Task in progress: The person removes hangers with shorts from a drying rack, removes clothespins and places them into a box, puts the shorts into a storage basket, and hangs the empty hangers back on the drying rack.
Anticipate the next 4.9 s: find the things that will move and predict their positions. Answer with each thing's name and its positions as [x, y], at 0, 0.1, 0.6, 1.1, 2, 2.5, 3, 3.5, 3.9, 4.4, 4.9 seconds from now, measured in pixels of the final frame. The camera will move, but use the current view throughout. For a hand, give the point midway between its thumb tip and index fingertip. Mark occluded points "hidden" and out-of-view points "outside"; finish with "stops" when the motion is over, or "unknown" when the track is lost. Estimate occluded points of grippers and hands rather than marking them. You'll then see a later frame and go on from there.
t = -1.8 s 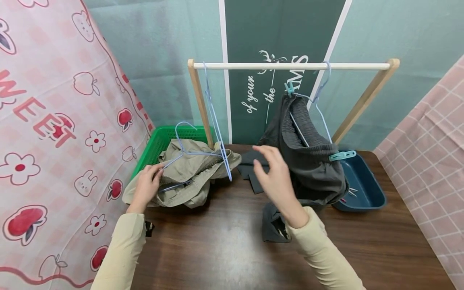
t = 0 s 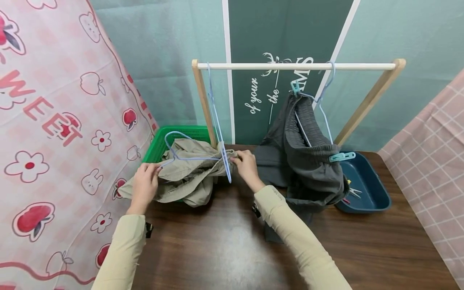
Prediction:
blue wire hanger: [183, 163] [182, 162] [176, 161] [169, 162] [164, 161] [157, 160] [159, 160] [160, 159] [159, 157] [153, 154] [148, 151]
left hand: [162, 168] [159, 167] [152, 165] [145, 167] [144, 170] [136, 167] [137, 165] [137, 165] [139, 163] [133, 163] [131, 160]
right hand: [235, 158] [236, 156] [238, 150] [233, 155] [222, 165] [218, 169] [217, 172] [213, 176] [211, 176] [213, 177] [210, 169]

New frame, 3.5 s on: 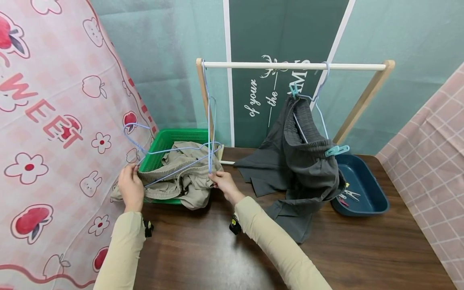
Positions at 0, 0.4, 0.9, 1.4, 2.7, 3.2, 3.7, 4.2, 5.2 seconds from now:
blue wire hanger: [160, 161] [159, 159] [153, 157] [149, 153] [158, 140] [152, 129] [156, 121] [152, 122] [147, 133]
left hand: [138, 167] [139, 165] [133, 165] [131, 162] [141, 151] [141, 140] [152, 136] [148, 140] [133, 154]
right hand: [212, 178] [211, 178] [213, 179] [209, 171] [224, 163] [244, 135] [261, 106] [356, 58] [379, 87]

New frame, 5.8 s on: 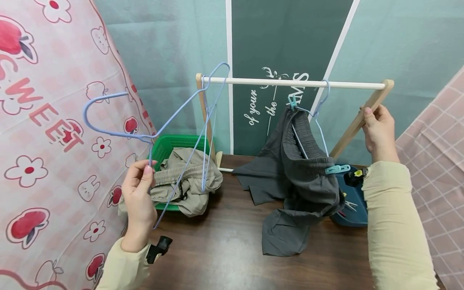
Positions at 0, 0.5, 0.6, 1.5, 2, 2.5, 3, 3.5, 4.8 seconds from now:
blue wire hanger: [170, 143] [199, 147] [203, 149] [235, 157] [236, 146] [235, 136] [231, 133] [233, 132] [236, 128]
left hand: [153, 163] [186, 168] [191, 169] [231, 181] [242, 155] [240, 136] [235, 133] [235, 139] [316, 155]

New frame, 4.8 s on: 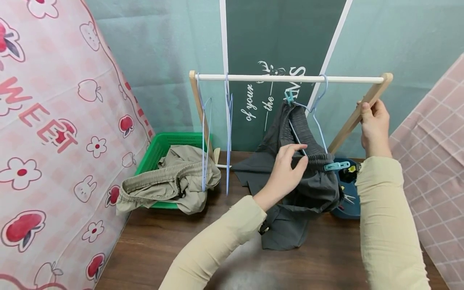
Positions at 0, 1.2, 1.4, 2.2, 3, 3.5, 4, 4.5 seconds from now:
dark gray shorts: [295, 181] [293, 184] [288, 184] [285, 182] [281, 179] [273, 176] [255, 179] [235, 181]
blue wire hanger with teal clothespins: [308, 125] [309, 124] [308, 124] [300, 117] [296, 113] [276, 120] [245, 121] [221, 124]
left hand: [313, 151] [327, 146] [322, 146] [304, 144] [288, 143] [257, 142] [225, 143] [198, 149]

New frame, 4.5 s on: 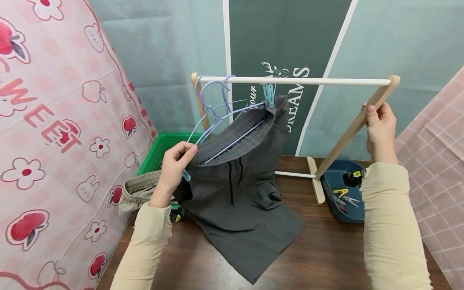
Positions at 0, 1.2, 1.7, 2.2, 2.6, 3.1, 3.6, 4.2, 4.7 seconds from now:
dark gray shorts: [236, 184] [190, 161] [172, 156] [172, 160] [177, 166] [171, 159] [151, 138] [142, 124] [137, 119]
blue wire hanger with teal clothespins: [223, 126] [109, 124] [84, 122] [87, 122] [105, 123] [94, 105] [66, 83] [53, 67] [52, 57]
left hand: [199, 151] [100, 158] [77, 159] [79, 156] [93, 150] [86, 132] [71, 121] [70, 104] [72, 102]

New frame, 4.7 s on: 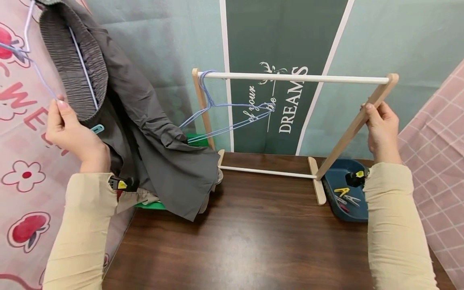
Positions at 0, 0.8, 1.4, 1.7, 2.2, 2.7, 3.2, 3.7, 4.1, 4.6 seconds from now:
dark gray shorts: [134, 121] [140, 109] [155, 138] [159, 151] [159, 159] [158, 166] [158, 167] [155, 167] [157, 175] [158, 177]
blue wire hanger with teal clothespins: [45, 59] [67, 42] [113, 80] [128, 104] [137, 120] [151, 133] [141, 137] [131, 138] [136, 147] [143, 150]
left hand: [67, 104] [75, 83] [98, 104] [108, 124] [112, 140] [121, 146] [114, 150] [99, 150] [105, 158] [114, 159]
right hand: [375, 98] [372, 88] [375, 93] [377, 97] [377, 97] [377, 96] [376, 95] [377, 93] [380, 96] [391, 107]

